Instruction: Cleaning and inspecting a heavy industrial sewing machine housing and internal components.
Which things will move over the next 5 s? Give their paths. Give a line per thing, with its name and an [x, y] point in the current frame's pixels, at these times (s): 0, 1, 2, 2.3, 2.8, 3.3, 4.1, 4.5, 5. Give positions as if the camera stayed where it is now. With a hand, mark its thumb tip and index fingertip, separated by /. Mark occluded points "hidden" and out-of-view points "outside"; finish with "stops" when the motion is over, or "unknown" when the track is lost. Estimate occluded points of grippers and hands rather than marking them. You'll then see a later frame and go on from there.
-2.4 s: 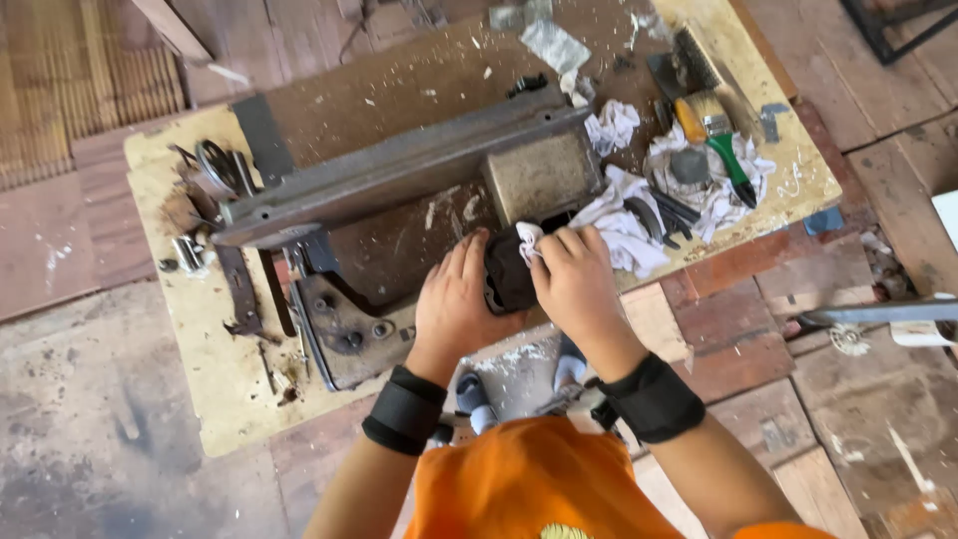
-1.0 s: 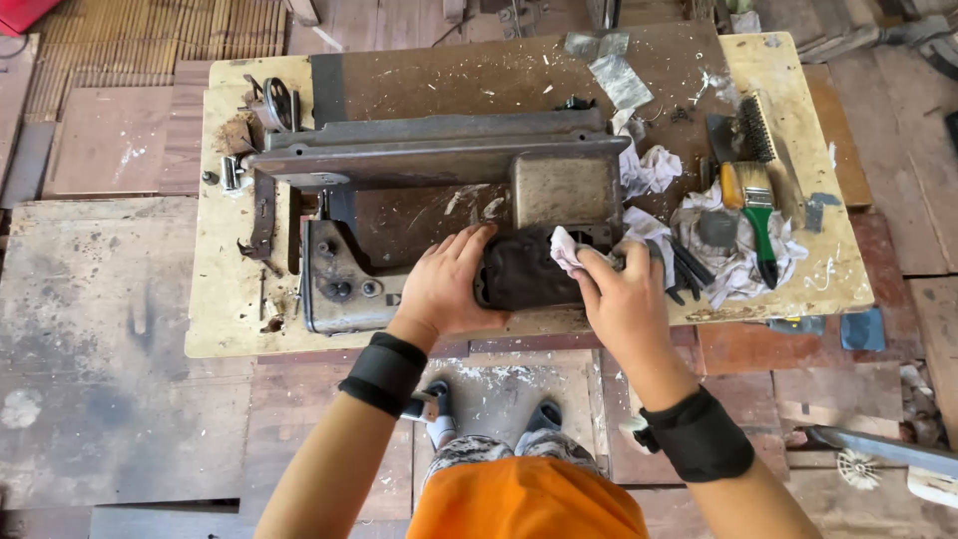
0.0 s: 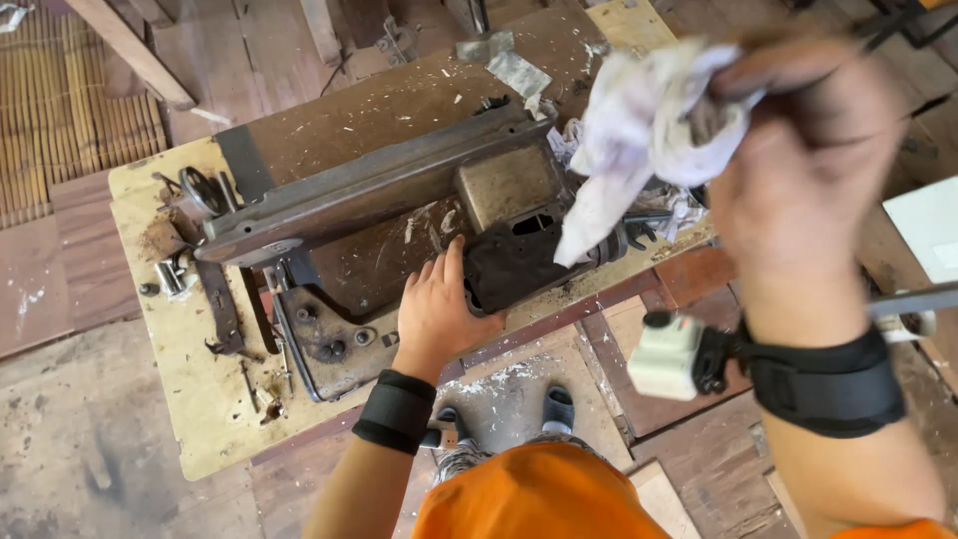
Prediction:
white cleaning rag: [651, 127] [521, 247] [541, 251] [509, 270] [506, 269] [493, 274] [469, 232] [502, 280] [471, 256]
right hand: [727, 103]/[717, 92] [520, 281]/[522, 241] [531, 291]/[534, 262] [515, 299]/[514, 270] [512, 300]/[508, 268] [498, 305]/[492, 274] [474, 272]/[460, 254] [502, 308]/[494, 271] [476, 285]/[459, 256]

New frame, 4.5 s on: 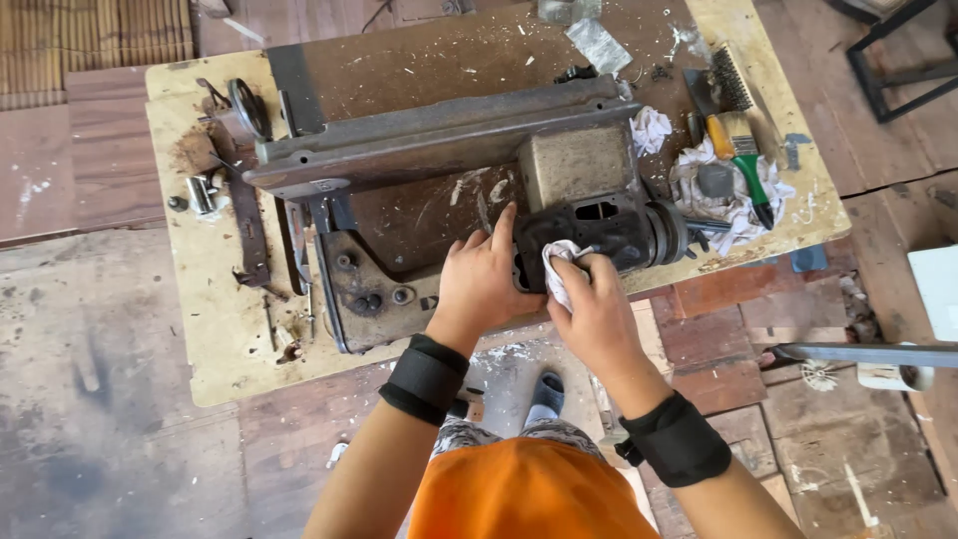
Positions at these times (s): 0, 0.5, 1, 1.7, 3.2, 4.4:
white cleaning rag: [560, 266] [533, 234] [545, 230] [602, 266] [689, 243] [618, 234]
left hand: [542, 302]/[507, 201] [534, 301]/[513, 212] [536, 295]/[515, 209] [546, 298]/[516, 202] [556, 317]/[523, 223] [549, 306]/[521, 209]
right hand: [552, 295]/[553, 256] [531, 267]/[520, 234] [530, 264]/[524, 231] [586, 290]/[592, 250] [743, 217]/[744, 220] [629, 249]/[622, 227]

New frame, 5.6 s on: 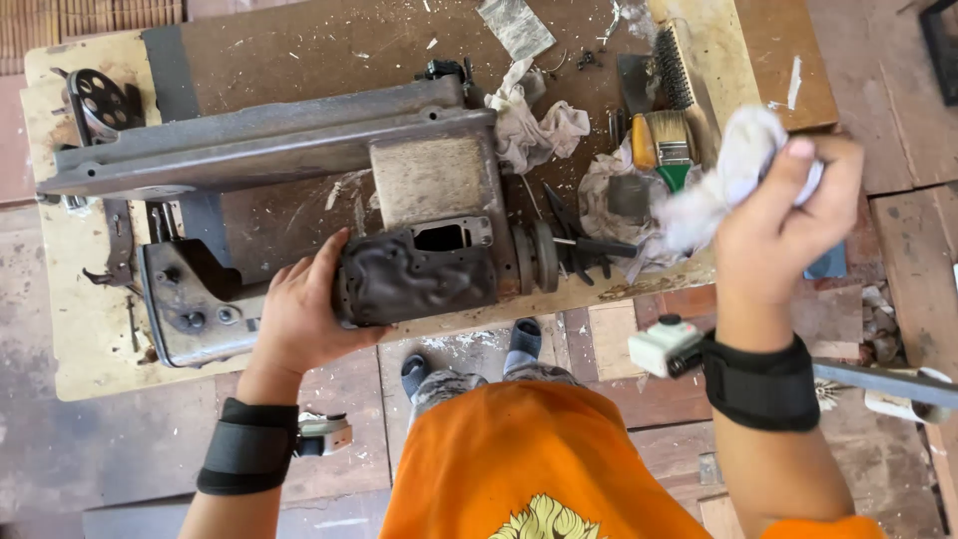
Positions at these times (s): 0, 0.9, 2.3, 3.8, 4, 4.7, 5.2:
white cleaning rag: [741, 168] [601, 107] [601, 107] [601, 107] [601, 107] [615, 89] [462, 276]
black-handled screwdriver: [602, 247] [591, 201] [440, 284] [630, 252] [604, 200] [566, 206] [566, 206]
left hand: [384, 329]/[341, 226] [399, 337]/[332, 219] [402, 325]/[357, 228] [337, 299]/[303, 258] [328, 304]/[303, 314] [383, 337]/[292, 286] [360, 313]/[305, 236]
right hand: [791, 155]/[775, 184] [599, 228]/[594, 198] [459, 312]/[448, 279] [629, 256]/[635, 230] [605, 206]/[606, 185] [624, 103]/[642, 54] [452, 278]/[460, 234]

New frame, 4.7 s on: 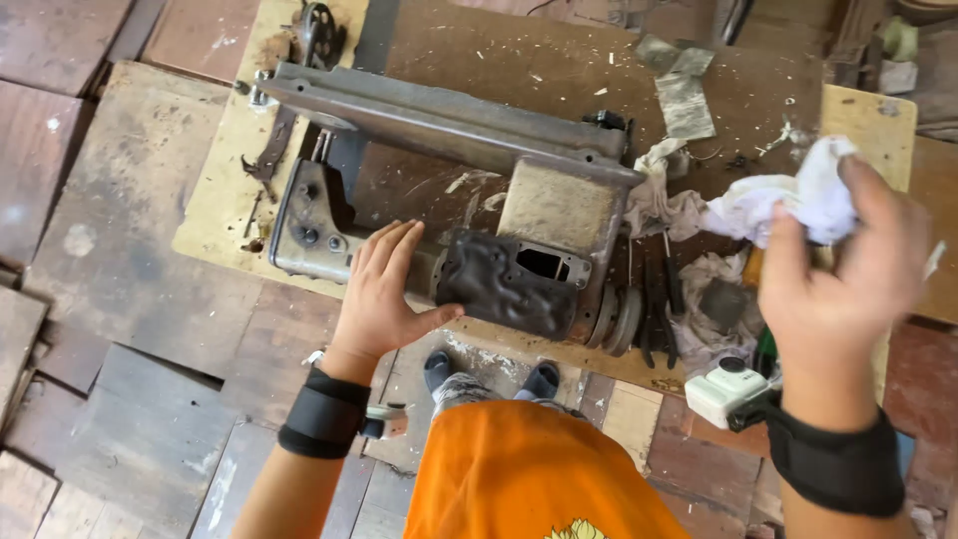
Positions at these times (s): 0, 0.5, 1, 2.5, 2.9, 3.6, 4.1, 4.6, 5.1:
white cleaning rag: [790, 201] [568, 285] [496, 279] [520, 276] [538, 261] [529, 267] [526, 270] [495, 276] [486, 273]
left hand: [461, 301]/[418, 220] [467, 269]/[467, 184] [442, 249]/[456, 216] [498, 317]/[477, 235] [490, 307]/[490, 249] [486, 328]/[481, 228] [467, 343]/[469, 252] [479, 316]/[465, 231] [472, 315]/[466, 231]
right hand: [796, 217]/[842, 182] [563, 281]/[593, 249] [525, 316]/[532, 288] [507, 324]/[507, 283] [513, 324]/[505, 282] [508, 325]/[502, 283] [510, 323]/[502, 283] [476, 323]/[520, 280] [468, 328]/[500, 274]

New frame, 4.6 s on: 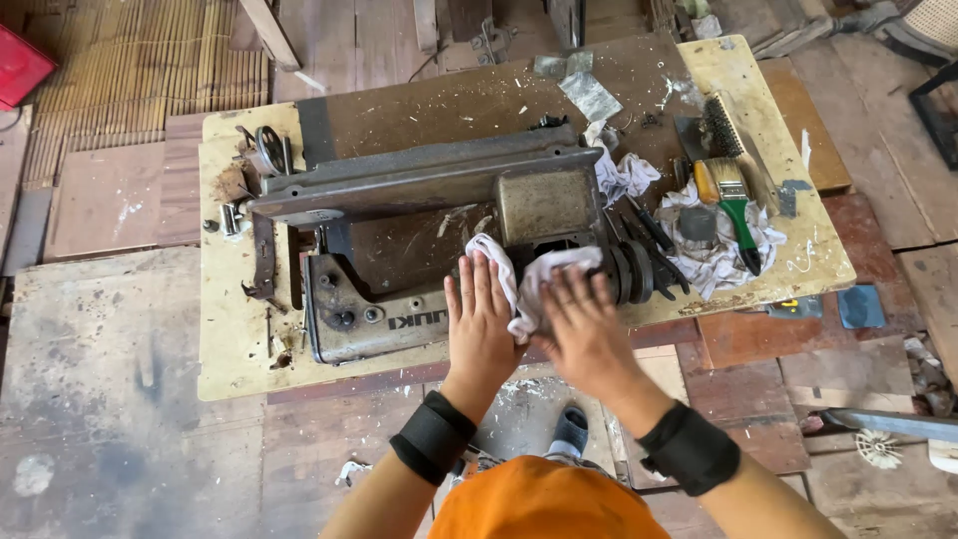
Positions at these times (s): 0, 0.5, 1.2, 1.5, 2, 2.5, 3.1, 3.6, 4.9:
white cleaning rag: [527, 287] [519, 288] [528, 290] [550, 288] [535, 284] [552, 300] [583, 294] [663, 327] [617, 290]
black cover plate: [531, 264] [531, 264] [531, 264] [531, 264] [531, 264] [531, 264] [529, 280] [540, 294] [525, 238]
left hand: [532, 327]/[488, 262] [527, 329]/[489, 261] [519, 324]/[493, 264] [530, 324]/[517, 290] [495, 308]/[490, 287] [545, 367]/[542, 322] [506, 256]/[497, 243] [492, 285]/[488, 273] [505, 283]/[495, 292]
right hand: [536, 331]/[553, 275] [532, 338]/[536, 278] [542, 342]/[555, 291] [587, 319]/[607, 265] [531, 327]/[561, 268] [535, 313]/[534, 270] [593, 282]/[607, 243] [676, 310]/[678, 286] [619, 286]/[626, 269]

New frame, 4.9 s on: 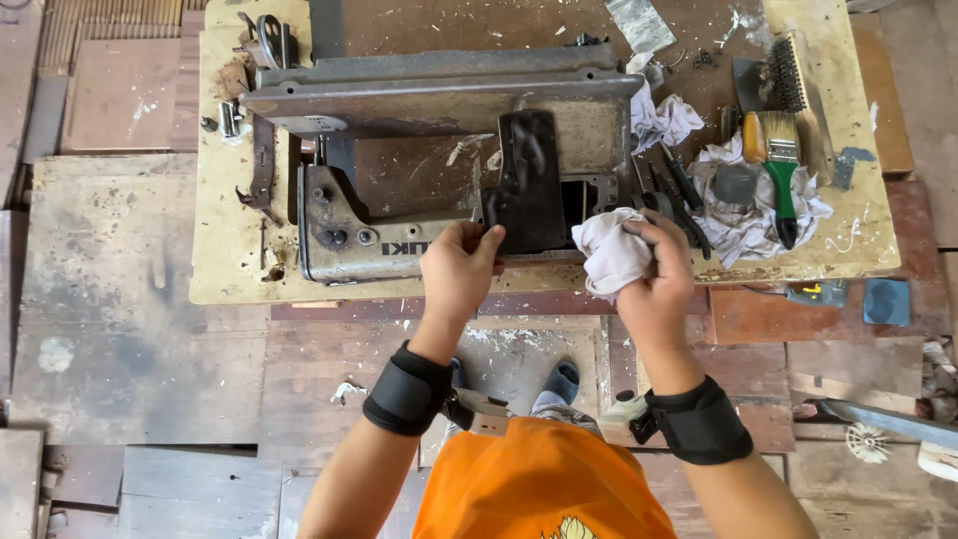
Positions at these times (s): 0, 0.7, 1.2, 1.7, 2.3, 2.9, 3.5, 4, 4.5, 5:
white cleaning rag: [612, 250] [535, 311] [524, 301] [594, 365] [602, 346] [543, 207] [550, 165] [563, 238] [747, 250] [756, 199]
black cover plate: [527, 183] [523, 191] [520, 192] [518, 193] [523, 190] [516, 176] [522, 180] [528, 178] [531, 184] [506, 203]
left hand: [497, 227]/[486, 236] [477, 221]/[486, 232] [477, 227]/[483, 238] [479, 229]/[479, 239] [489, 226]/[471, 211] [497, 252]/[485, 161] [494, 248]/[488, 171] [512, 252]/[490, 172] [508, 255]/[494, 175] [498, 270]/[481, 191]
right hand: [616, 246]/[627, 228] [542, 290]/[539, 254] [530, 286]/[523, 265] [590, 356]/[591, 347] [605, 329]/[599, 313] [523, 228]/[526, 200] [533, 163]/[528, 153] [544, 234]/[543, 225] [798, 207]/[801, 194] unknown

